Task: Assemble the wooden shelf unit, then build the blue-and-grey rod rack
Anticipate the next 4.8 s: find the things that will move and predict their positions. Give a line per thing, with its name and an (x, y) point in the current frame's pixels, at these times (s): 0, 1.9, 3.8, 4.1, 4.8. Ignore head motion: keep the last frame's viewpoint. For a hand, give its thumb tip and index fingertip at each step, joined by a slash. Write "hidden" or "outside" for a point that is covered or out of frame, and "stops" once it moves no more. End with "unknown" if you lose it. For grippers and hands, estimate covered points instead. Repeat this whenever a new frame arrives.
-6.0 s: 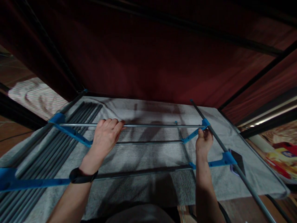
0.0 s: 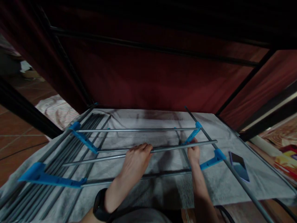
blue-and-grey rack frame: hidden (141, 148) (140, 139) stops
grey metal rod: (142, 152) (136, 170) (140, 163) (140, 163) (142, 163)
left hand: (150, 153)/(152, 153) (144, 171)/(145, 165) (101, 141)/(98, 138) (102, 140)/(98, 137) (125, 161)/(127, 162)

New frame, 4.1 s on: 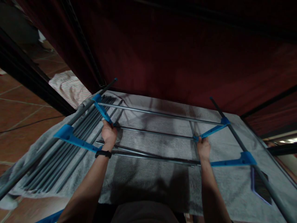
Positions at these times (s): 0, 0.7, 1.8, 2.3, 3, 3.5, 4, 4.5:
grey metal rod: (149, 156) (151, 156) (147, 142) (160, 147) (166, 164) (150, 164) (141, 161) (148, 157)
left hand: (112, 125)/(109, 122) (134, 152)/(136, 152) (139, 143)/(143, 141) (144, 147)/(148, 145) (146, 168)/(154, 162) (147, 170)/(150, 166) (152, 164)/(154, 159) (160, 164)/(160, 156)
right hand: (200, 138)/(201, 138) (175, 156)/(173, 156) (192, 152)/(186, 147) (209, 159)/(202, 152) (219, 168)/(216, 162) (187, 168)/(182, 162) (194, 166)/(189, 155) (230, 170)/(245, 169)

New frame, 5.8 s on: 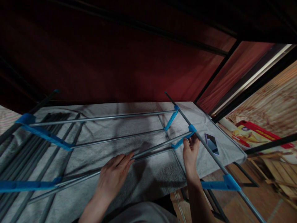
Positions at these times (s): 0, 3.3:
grey metal rod: (121, 162) (129, 152)
left hand: (132, 163)/(134, 155) (126, 158)/(131, 153)

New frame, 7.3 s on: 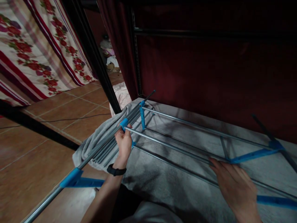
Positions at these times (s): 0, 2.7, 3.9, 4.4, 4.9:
blue-and-grey rack frame: (182, 142) (181, 136) (181, 140) (182, 140) (183, 140)
grey metal rod: (193, 154) (191, 145) (192, 150) (195, 153) (199, 152)
left hand: (130, 125)/(130, 129) (139, 122)/(139, 128) (136, 127)/(136, 131) (135, 128)/(134, 134) (133, 141)/(128, 134)

